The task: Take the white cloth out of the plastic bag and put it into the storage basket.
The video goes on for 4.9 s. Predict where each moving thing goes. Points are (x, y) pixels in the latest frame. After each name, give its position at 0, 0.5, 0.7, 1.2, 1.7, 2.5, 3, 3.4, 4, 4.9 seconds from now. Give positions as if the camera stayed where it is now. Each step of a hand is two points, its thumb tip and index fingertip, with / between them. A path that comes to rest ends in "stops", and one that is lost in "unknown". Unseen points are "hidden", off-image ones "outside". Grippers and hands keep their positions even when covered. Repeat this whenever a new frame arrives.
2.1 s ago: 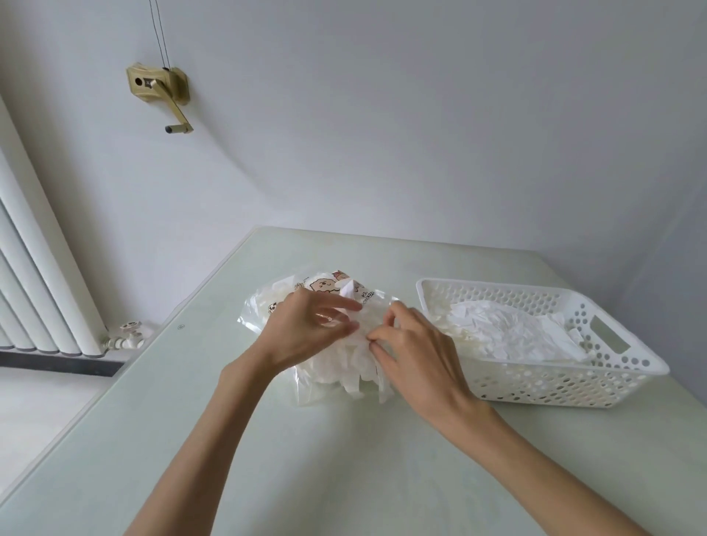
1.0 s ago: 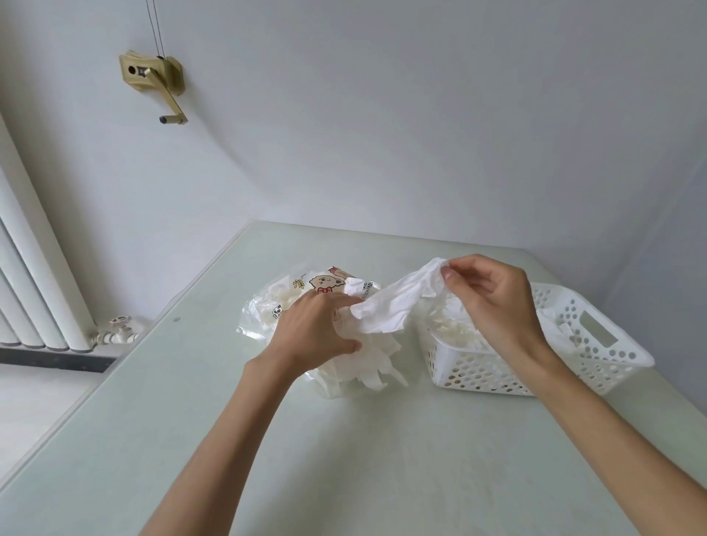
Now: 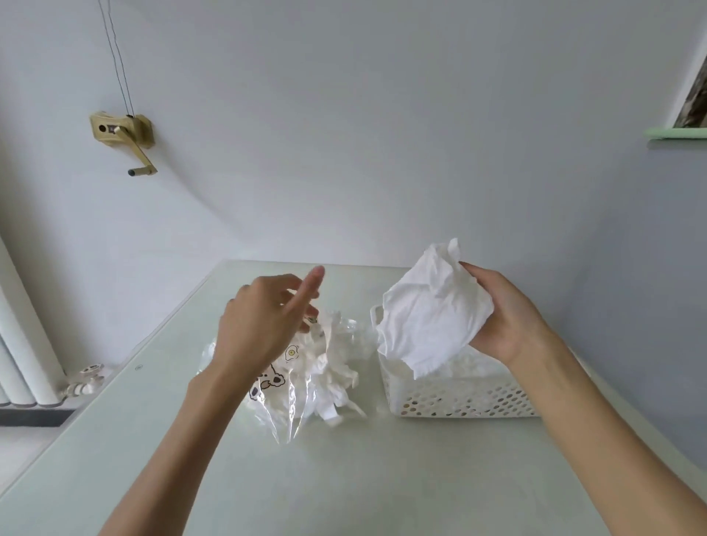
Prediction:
white cloth: (434, 309) (509, 318) (513, 319) (539, 313) (550, 270) (485, 317) (484, 345) (471, 348) (452, 341) (452, 341)
left hand: (323, 266)/(321, 300) (460, 267)/(463, 292) (471, 258)/(478, 283) (485, 298)/(491, 297) (471, 281)/(466, 292) (422, 280)/(415, 284) (449, 316)/(448, 300) (464, 370)/(444, 327) (385, 337)/(399, 329) (305, 355)/(317, 317)
right hand: (440, 260)/(434, 267) (525, 255)/(536, 236) (473, 296)/(473, 278) (528, 256)/(512, 256) (539, 224)/(526, 233) (505, 298)/(498, 304) (510, 336)/(509, 331) (483, 360)/(470, 338) (453, 318)/(444, 304) (370, 315)/(367, 329)

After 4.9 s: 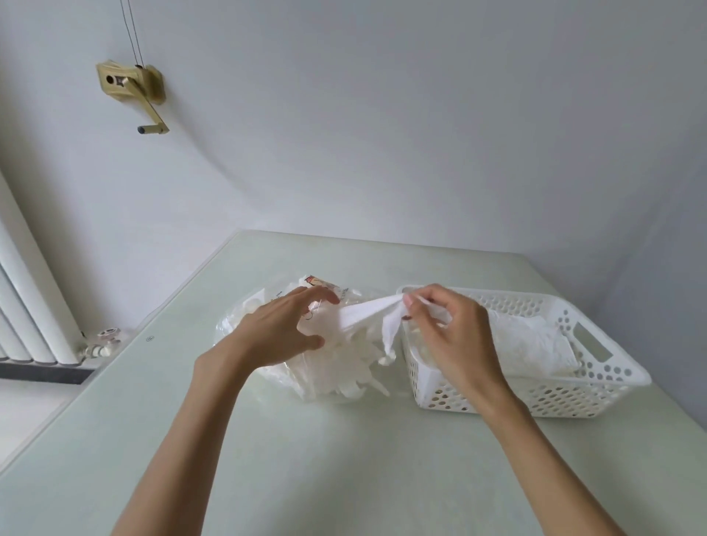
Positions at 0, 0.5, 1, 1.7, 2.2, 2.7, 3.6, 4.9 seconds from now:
white cloth: (370, 317) (375, 331) (474, 296) (527, 310) (546, 315) (520, 308) (540, 265) (516, 341)
left hand: (327, 337)/(341, 296) (341, 356)/(349, 316) (420, 340)/(423, 276) (533, 258)/(525, 248) (545, 307)/(542, 305) (527, 263)/(489, 309) (470, 233)/(484, 258) (516, 337)/(494, 304)
right hand: (405, 298)/(400, 314) (396, 284)/(394, 299) (499, 240)/(505, 267) (523, 298)/(535, 273) (562, 284)/(568, 282) (546, 256)/(540, 287) (641, 225)/(617, 266) (520, 337)/(503, 304)

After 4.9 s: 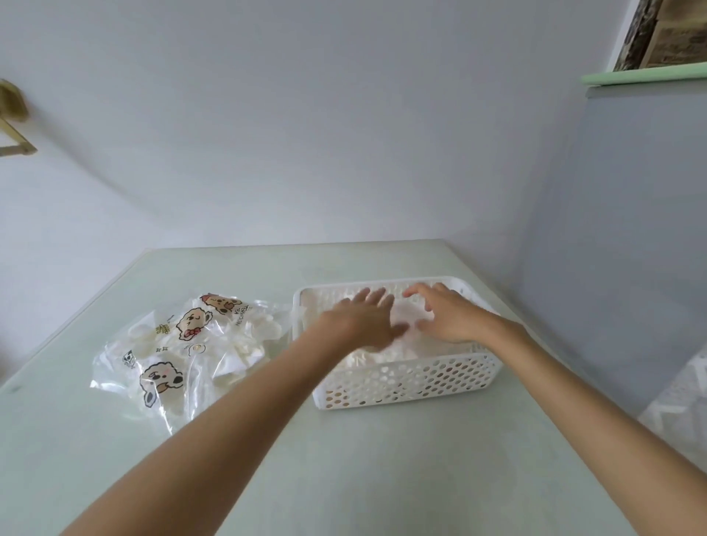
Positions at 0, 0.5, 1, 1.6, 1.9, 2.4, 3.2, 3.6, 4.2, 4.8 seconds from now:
white cloth: hidden hidden hidden (230, 379) (228, 369) (235, 362) (247, 376) (269, 336) (269, 321) (373, 305)
left hand: (406, 323)/(391, 293) (392, 358)/(368, 315) (230, 354)/(223, 339) (207, 347)/(229, 347) (222, 378)/(239, 336) (224, 373)/(240, 336) (227, 359)/(254, 349) (232, 366)/(240, 354) (244, 359)/(259, 285) (375, 240)/(360, 274)
right hand: (415, 322)/(400, 292) (433, 365)/(421, 316) (286, 353)/(271, 346) (248, 383)/(256, 403) (243, 344)/(249, 350) (272, 324)/(272, 333) (254, 363)/(272, 369) (278, 311)/(276, 315) (303, 277)/(291, 299) (372, 283)/(383, 258)

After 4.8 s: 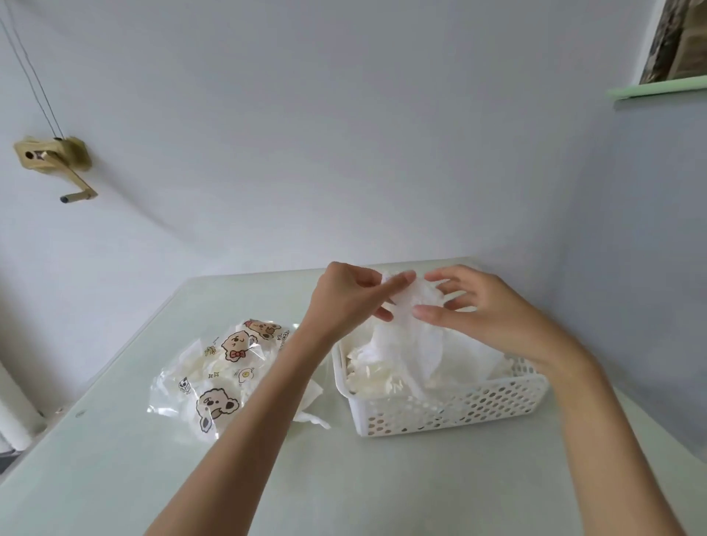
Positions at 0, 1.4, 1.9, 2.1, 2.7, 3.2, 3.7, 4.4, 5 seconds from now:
white cloth: (411, 332) (440, 313) (441, 304) (428, 280) (434, 343) (457, 344) (433, 358) (438, 351) (438, 351)
left hand: (410, 268)/(396, 301) (434, 306)/(427, 315) (404, 280)/(388, 301) (388, 268)/(377, 286) (397, 312)/(389, 299) (462, 345)/(431, 310) (423, 393)/(405, 337) (244, 396)/(275, 367) (254, 384)/(267, 342)
right hand: (411, 312)/(418, 285) (473, 259)/(473, 276) (493, 251)/(499, 283) (498, 238)/(488, 261) (487, 307)/(484, 306) (465, 311)/(458, 295) (457, 374)/(447, 336) (286, 415)/(281, 401) (275, 348)/(277, 354)

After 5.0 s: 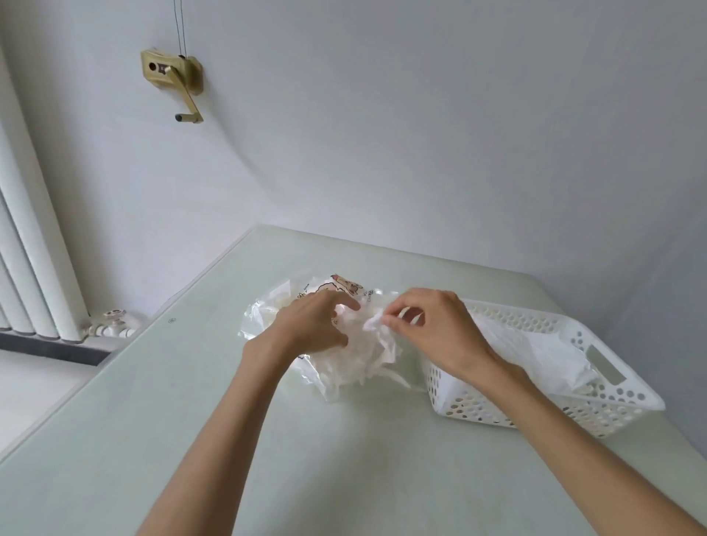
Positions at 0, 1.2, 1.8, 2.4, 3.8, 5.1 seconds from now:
white cloth: (370, 329) (528, 291) (577, 339) (606, 343) (545, 350) (551, 351)
left hand: (347, 338)/(363, 302) (473, 257)/(451, 299) (540, 312)/(515, 327) (523, 309)/(522, 321) (521, 302)/(521, 288) (412, 328)/(413, 308)
right hand: (387, 310)/(388, 315) (546, 269)/(519, 271) (569, 314)/(521, 317) (623, 332)/(668, 324) (575, 345)/(584, 319) (527, 322)/(513, 309)

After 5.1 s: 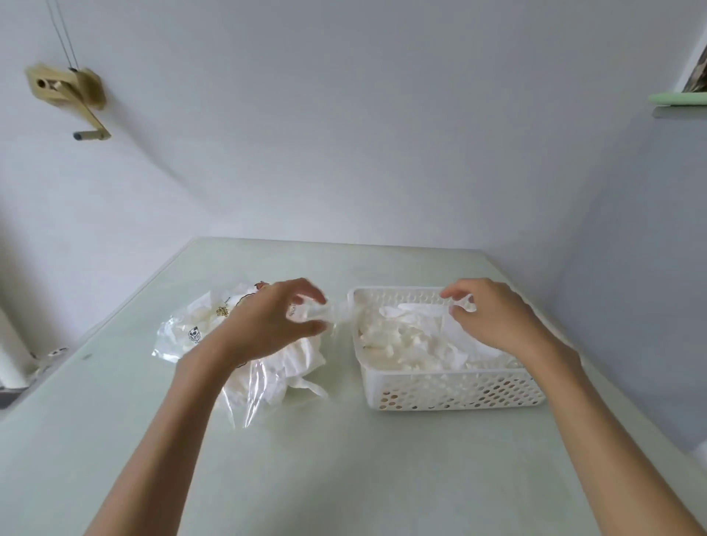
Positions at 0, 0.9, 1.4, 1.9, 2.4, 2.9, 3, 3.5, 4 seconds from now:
white cloth: hidden (290, 345) (300, 320) (341, 290) (401, 297) (438, 300) (448, 297) (437, 290) (448, 279)
left hand: (329, 328)/(328, 307) (270, 361)/(292, 317) (275, 357)/(287, 319) (294, 304)/(303, 256) (354, 270)/(354, 274) (450, 246)/(441, 190) (458, 272)/(431, 232) (449, 248)/(446, 248) (451, 258)/(441, 247)
right hand: (449, 303)/(437, 292) (283, 360)/(303, 346) (319, 275)/(316, 285) (363, 263)/(345, 262) (411, 265)/(407, 273) (436, 268)/(441, 263) (454, 255)/(454, 258) (541, 289)/(491, 226) (497, 232)/(484, 254)

